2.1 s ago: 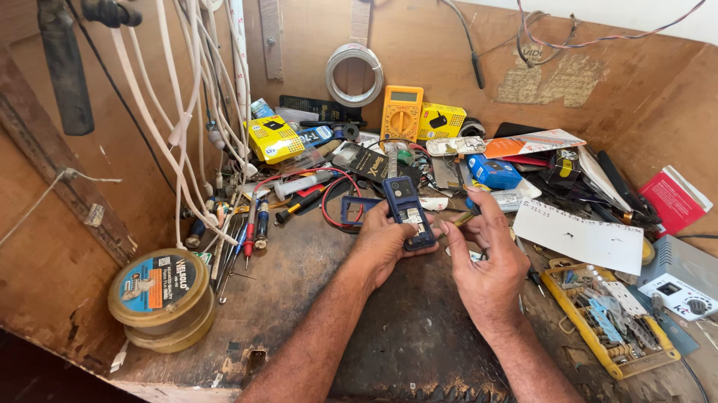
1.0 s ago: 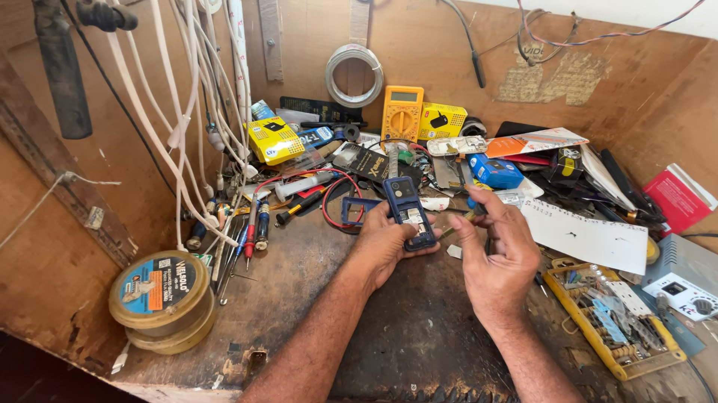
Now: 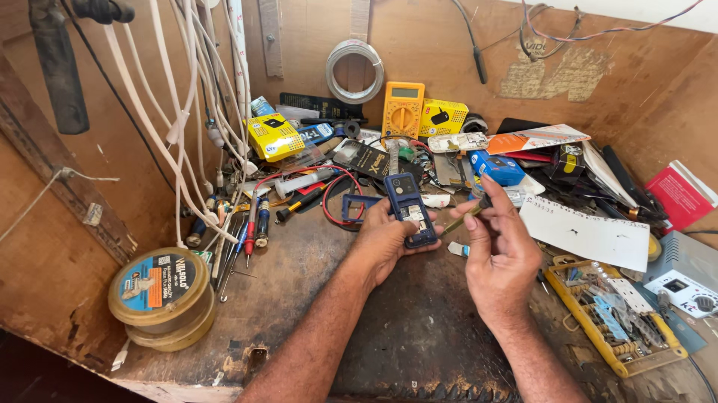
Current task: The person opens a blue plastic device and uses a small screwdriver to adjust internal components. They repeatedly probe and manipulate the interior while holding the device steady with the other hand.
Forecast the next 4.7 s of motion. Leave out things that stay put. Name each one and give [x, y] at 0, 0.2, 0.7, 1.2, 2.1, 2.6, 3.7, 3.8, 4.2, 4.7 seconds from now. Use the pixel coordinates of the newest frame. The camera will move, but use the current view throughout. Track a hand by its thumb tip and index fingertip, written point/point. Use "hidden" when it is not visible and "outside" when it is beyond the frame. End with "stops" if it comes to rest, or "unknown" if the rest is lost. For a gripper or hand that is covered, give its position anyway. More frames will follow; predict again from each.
right hand: [469, 217]/[474, 203] [455, 219]/[473, 188] [454, 218]/[473, 185] [458, 215]/[474, 183] [464, 212]/[480, 177] [466, 215]/[486, 176] [467, 215]/[487, 186] [472, 215]/[490, 185] [468, 215]/[488, 178] [462, 218]/[491, 177]

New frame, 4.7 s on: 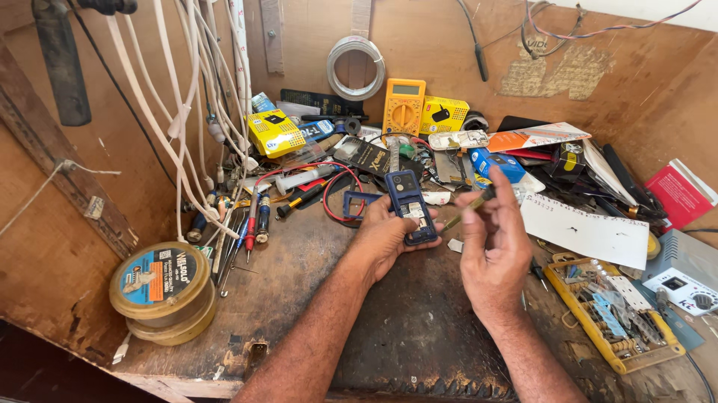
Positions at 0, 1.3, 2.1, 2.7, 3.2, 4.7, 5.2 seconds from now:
left hand: [416, 222]/[416, 196] [421, 220]/[420, 188] [423, 219]/[424, 188] [425, 219]/[428, 188] [425, 219]/[428, 192] [407, 198]/[425, 195] [410, 201]/[425, 198]
right hand: [463, 214]/[492, 173] [474, 220]/[507, 180] [474, 215]/[505, 183] [471, 216]/[495, 184] [471, 216]/[496, 185] [459, 217]/[501, 179] [446, 222]/[481, 182]

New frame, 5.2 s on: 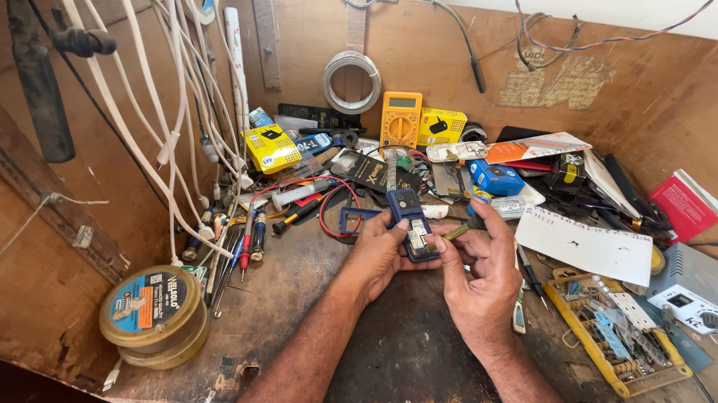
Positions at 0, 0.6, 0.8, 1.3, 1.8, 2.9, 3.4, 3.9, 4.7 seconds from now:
left hand: [407, 217]/[422, 213] [406, 219]/[422, 217] [408, 219]/[421, 216] [408, 219]/[423, 214] [407, 219]/[421, 213] [423, 236]/[427, 211] stops
right hand: [442, 241]/[476, 201] [441, 244]/[473, 202] [439, 243]/[470, 202] [434, 243]/[462, 197] [435, 242]/[460, 195] [439, 241]/[462, 196] [440, 241]/[461, 196] [444, 238]/[462, 196] [440, 234]/[454, 203]

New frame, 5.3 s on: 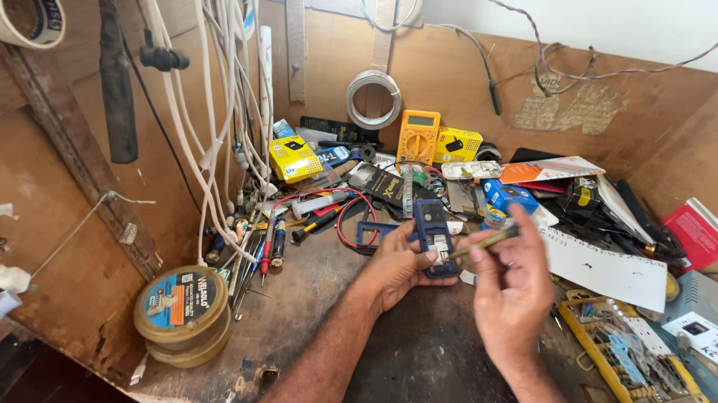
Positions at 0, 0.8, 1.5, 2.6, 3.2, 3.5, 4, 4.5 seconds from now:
dark blue mobile phone with open back: [435, 237] [445, 243] [445, 246] [446, 247] [446, 247] [446, 239] [456, 236] [456, 239]
small brass screwdriver with black cap: [485, 243] [467, 221] [465, 228] [469, 228] [475, 229] [485, 224] [501, 256] [498, 253]
left hand: [437, 253]/[439, 223] [445, 261]/[449, 227] [444, 263]/[450, 231] [445, 263]/[451, 230] [444, 264]/[452, 232] [441, 241]/[454, 218] [453, 249]/[460, 212] [453, 250]/[462, 217]
right hand: [476, 248]/[511, 204] [456, 229]/[488, 194] [448, 234]/[480, 197] [454, 234]/[483, 197] [458, 235]/[490, 200] [482, 226]/[503, 205] [490, 254]/[505, 258] [485, 256]/[488, 247]

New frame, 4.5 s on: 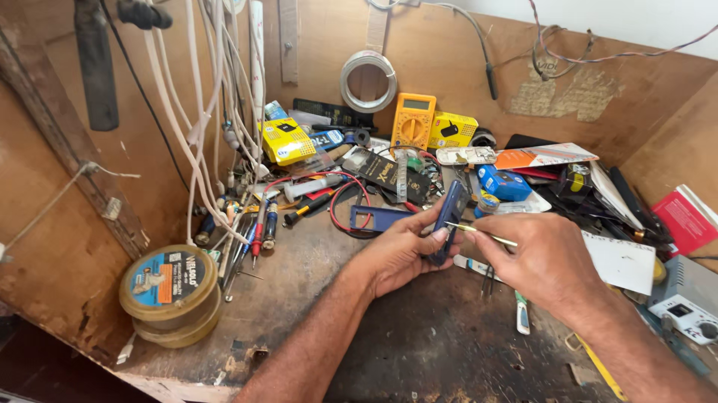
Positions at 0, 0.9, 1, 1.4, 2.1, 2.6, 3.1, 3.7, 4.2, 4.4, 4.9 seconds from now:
dark blue mobile phone with open back: [448, 223] [440, 232] [441, 232] [440, 232] [443, 231] [441, 229] [430, 222] [423, 225] [427, 217] [425, 219] [426, 224]
small brass screwdriver with black cap: [490, 236] [461, 200] [460, 200] [456, 201] [461, 204] [462, 197] [456, 193] [442, 195] [449, 195] [444, 196] [441, 201]
left hand: [445, 234]/[454, 201] [438, 241]/[449, 215] [438, 242]/[450, 216] [438, 240]/[448, 214] [442, 242]/[448, 216] [443, 247]/[442, 216] [434, 242]/[436, 215] [429, 238]/[434, 211] [433, 233]/[437, 212] [433, 234]/[437, 211] [429, 240]/[435, 213]
right hand: [477, 239]/[480, 231] [450, 200]/[480, 172] [448, 202]/[476, 169] [442, 206]/[467, 169] [460, 204]/[480, 170] [456, 198]/[468, 187] [449, 194]/[469, 160] [438, 200]/[463, 161] [437, 198]/[463, 166] [435, 199]/[456, 161] [435, 200]/[452, 168]

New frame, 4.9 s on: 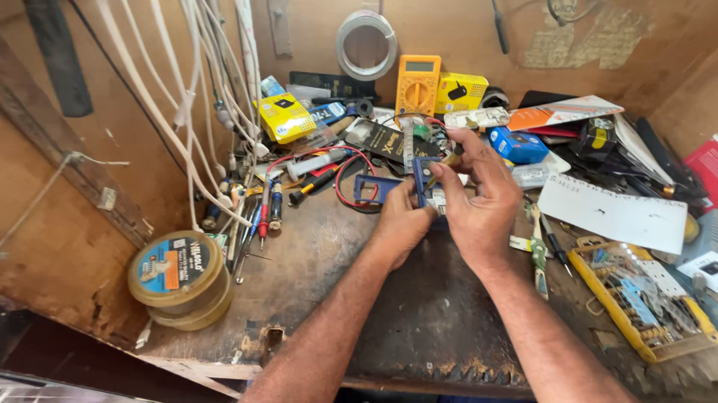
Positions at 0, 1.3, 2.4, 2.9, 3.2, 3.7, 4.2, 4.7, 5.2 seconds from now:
dark blue mobile phone with open back: [432, 193] [434, 193] [433, 193] [426, 191] [424, 191] [427, 194] [441, 193] [406, 190] [407, 196]
small brass screwdriver with black cap: [444, 167] [453, 167] [456, 165] [491, 161] [506, 165] [499, 173] [514, 175] [496, 180] [490, 182]
left hand: [436, 209]/[441, 181] [436, 214]/[442, 182] [433, 213]/[436, 184] [430, 205]/[424, 178] [434, 195]/[423, 175] [455, 194]/[431, 179] [469, 195]/[446, 182] [411, 163]/[415, 173] [410, 171]/[412, 175]
right hand: [438, 167]/[454, 131] [456, 163]/[470, 134] [443, 170]/[476, 124] [498, 160]/[543, 121] [515, 161]/[556, 130] [508, 166]/[537, 141] [530, 165]/[564, 145] [504, 171]/[531, 144] [495, 170]/[524, 141]

